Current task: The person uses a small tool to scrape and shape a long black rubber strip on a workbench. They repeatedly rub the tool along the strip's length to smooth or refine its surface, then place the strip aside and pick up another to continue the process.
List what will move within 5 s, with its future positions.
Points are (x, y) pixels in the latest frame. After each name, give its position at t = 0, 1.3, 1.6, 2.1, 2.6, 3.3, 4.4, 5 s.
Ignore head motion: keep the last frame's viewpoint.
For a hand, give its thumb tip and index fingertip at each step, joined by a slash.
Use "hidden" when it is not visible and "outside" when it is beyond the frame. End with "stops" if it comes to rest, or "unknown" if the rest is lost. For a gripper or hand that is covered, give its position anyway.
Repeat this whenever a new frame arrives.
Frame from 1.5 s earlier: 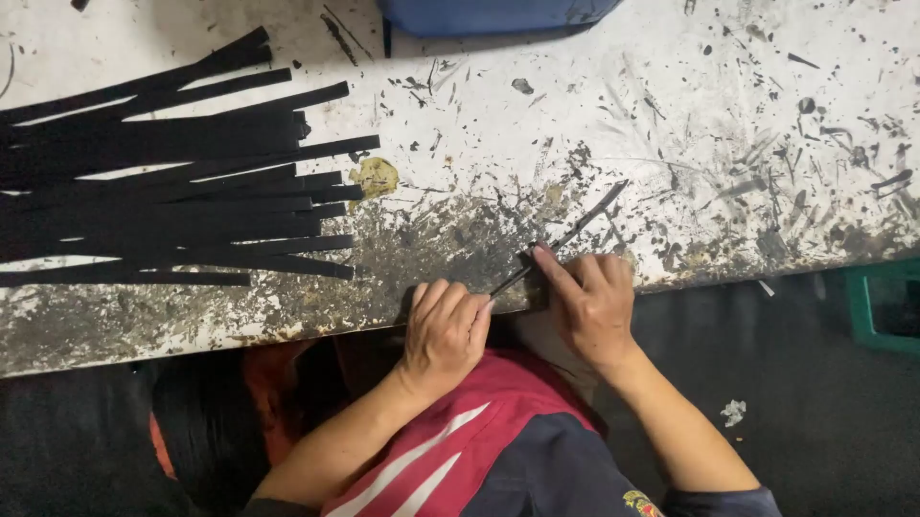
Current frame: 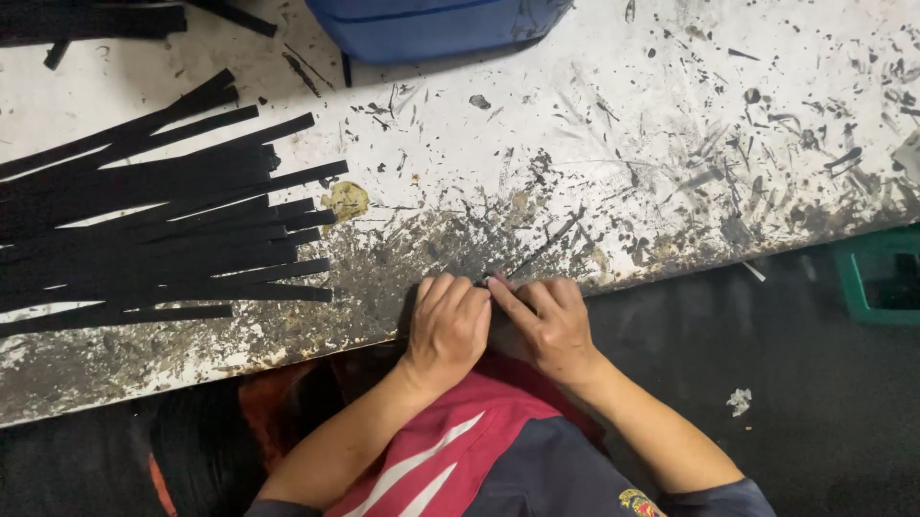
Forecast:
long black rubber strip: (484, 284) (509, 282) (521, 275) (528, 276) (528, 269) (532, 267) (516, 293) (483, 307)
small reddish-brown scraping tool: (494, 281) (541, 251) (542, 260) (561, 245) (548, 247) (611, 201) (615, 210) (615, 210)
left hand: (485, 297)/(482, 303) (499, 296)/(491, 298) (511, 290)/(504, 292) (514, 288)/(507, 292) (513, 286)/(506, 290) (508, 291)/(503, 294) (485, 328)/(484, 315) (452, 343)/(448, 332)
right hand: (502, 311)/(488, 282) (559, 271)/(541, 251) (564, 279)/(543, 253) (581, 271)/(557, 243) (577, 263)/(559, 237) (593, 240)/(599, 202) (572, 238)/(560, 236) (545, 244)/(545, 234)

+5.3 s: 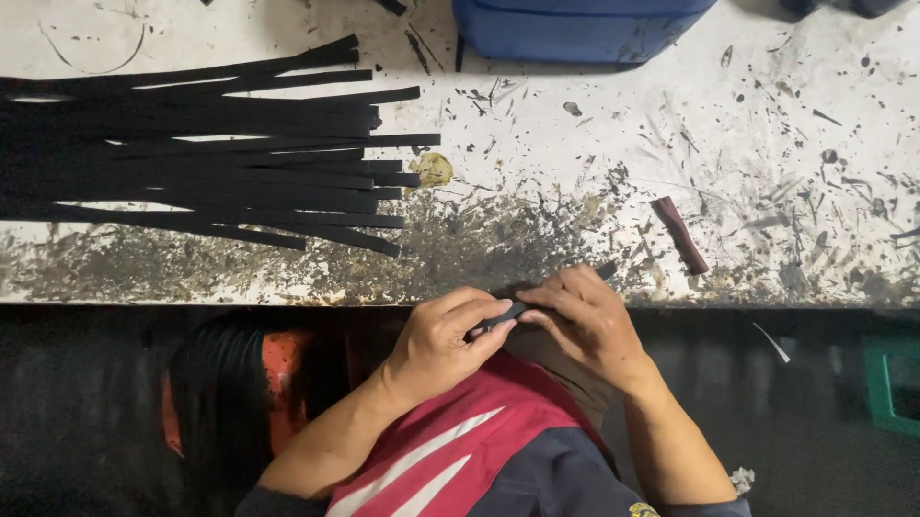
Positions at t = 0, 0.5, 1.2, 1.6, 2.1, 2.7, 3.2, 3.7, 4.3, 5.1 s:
long black rubber strip: (510, 310) (499, 319) (444, 367) (239, 476) outside (166, 411) (218, 375) hidden hidden hidden
left hand: (512, 320)/(512, 308) (468, 337)/(470, 325) (407, 397)/(393, 376) (236, 503)/(206, 489) outside (171, 444)/(157, 442) (218, 409)/(203, 408) (264, 422)/(245, 391) (151, 400)/(114, 333) (319, 173)/(318, 158)
right hand: (524, 310)/(516, 295) (536, 314)/(533, 291) (503, 376)/(492, 334) (266, 470)/(252, 452) (118, 421)/(114, 426) (154, 369)/(152, 380) (262, 375)/(280, 370) (157, 516)/(135, 488) (172, 303)/(161, 277) (475, 216)/(458, 206)

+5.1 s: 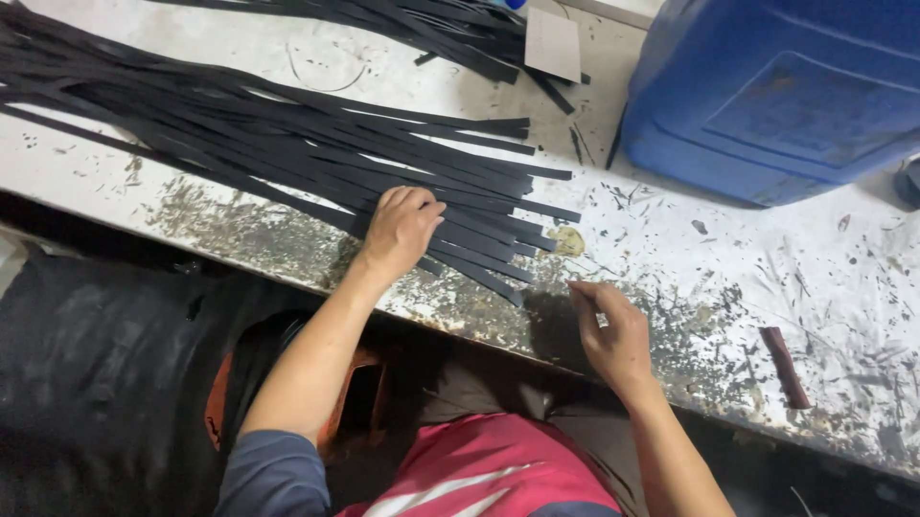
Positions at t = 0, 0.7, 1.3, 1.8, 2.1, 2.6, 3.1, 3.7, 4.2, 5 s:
small reddish-brown scraping tool: (785, 368) (785, 368) (778, 353) (796, 413) (730, 382) (793, 387) (741, 383) (777, 389) (691, 370) (769, 385)
long black rubber strip: (388, 230) (530, 289) (558, 304) (612, 331) (624, 334) (624, 337) (619, 338) stops
left hand: (440, 223)/(443, 210) (619, 323)/(624, 325) (629, 336)/(644, 339) (684, 366)/(704, 372) (690, 365)/(707, 372) (683, 371)/(704, 373) (674, 372)/(699, 376) (675, 368)/(696, 369) (682, 367)/(696, 369) (683, 370)/(691, 371)
right hand: (576, 298)/(566, 286) (682, 340)/(682, 336) (780, 352)/(789, 336) (787, 395)/(797, 377) (739, 396)/(741, 373) (799, 403)/(802, 376) (747, 407)/(751, 376) (788, 407)/(791, 381) (704, 396)/(703, 369) (778, 403)/(787, 382)

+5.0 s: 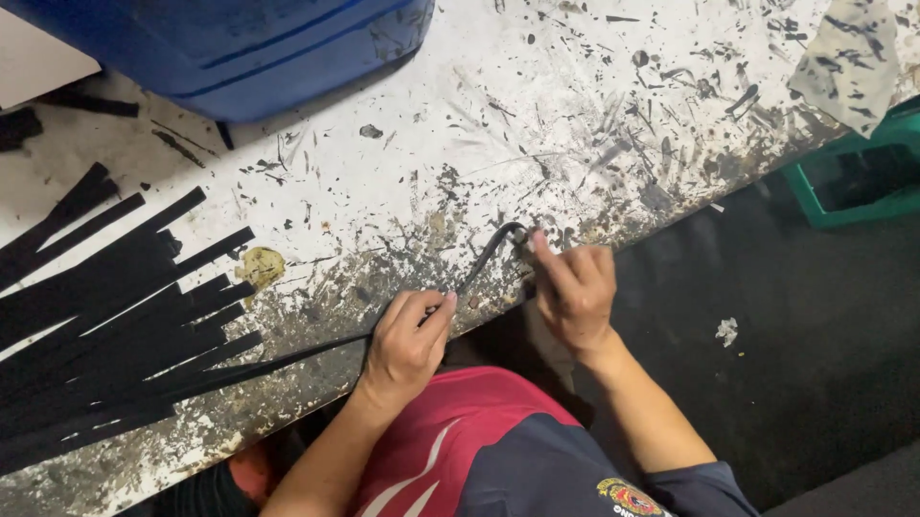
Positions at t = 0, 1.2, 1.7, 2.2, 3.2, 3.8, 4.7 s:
small reddish-brown scraping tool: (532, 246) (485, 257) (489, 275) (479, 282) (570, 208) (492, 267) (517, 246)
right hand: (545, 260)/(535, 240) (494, 258)/(476, 242) (505, 291)/(486, 268) (510, 298)/(486, 272) (579, 219)/(565, 198) (515, 278)/(497, 259) (537, 260)/(517, 240)

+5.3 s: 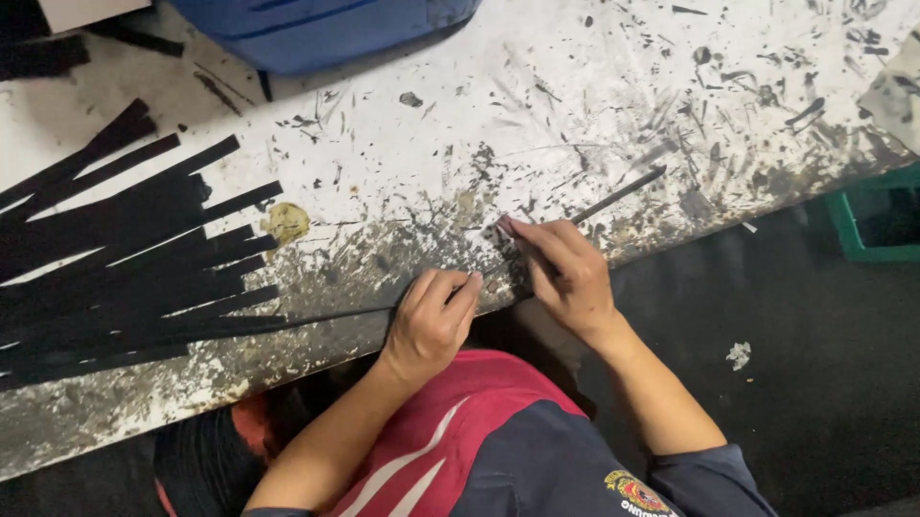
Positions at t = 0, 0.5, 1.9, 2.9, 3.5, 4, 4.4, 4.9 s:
small reddish-brown scraping tool: (520, 240) (508, 266) (534, 241) (666, 195) (608, 213) (504, 260) (495, 267) (585, 214)
long black rubber strip: (388, 309) (396, 309) (397, 311) (400, 314) (486, 276) (485, 273) (487, 271) (495, 271)
right hand: (519, 246)/(510, 226) (532, 286)/(513, 255) (554, 267)/(537, 237) (669, 190)/(661, 176) (606, 212)/(596, 190) (523, 279)/(508, 253) (520, 292)/(497, 263) (598, 231)/(584, 205)

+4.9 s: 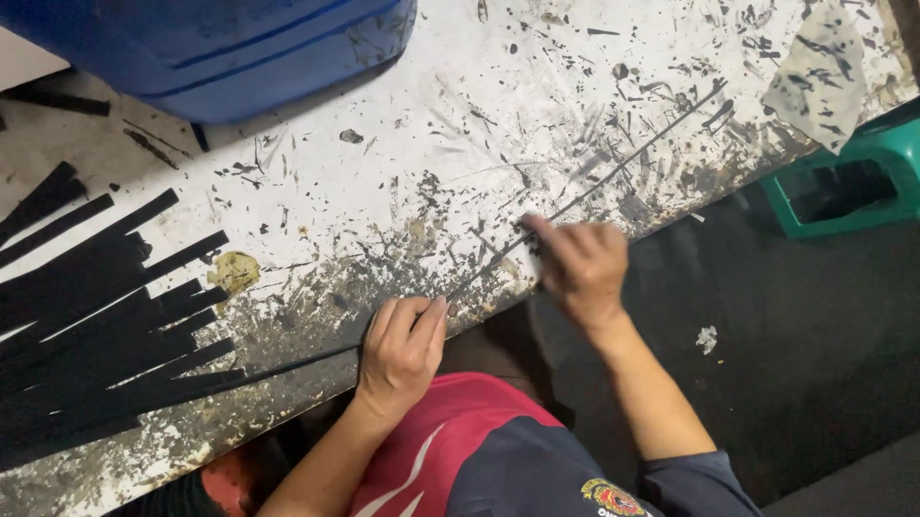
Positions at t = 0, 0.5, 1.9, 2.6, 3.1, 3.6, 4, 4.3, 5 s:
small reddish-brown scraping tool: (530, 227) (593, 195) (451, 284) (534, 230) (530, 246) (528, 238) (488, 257) (512, 246) (502, 250)
right hand: (545, 242)/(529, 219) (601, 201)/(592, 187) (483, 302)/(456, 278) (543, 242)/(532, 222) (528, 245)/(518, 224) (520, 232)/(510, 213) (500, 277)/(487, 250) (525, 256)/(511, 239) (522, 262)/(506, 247)

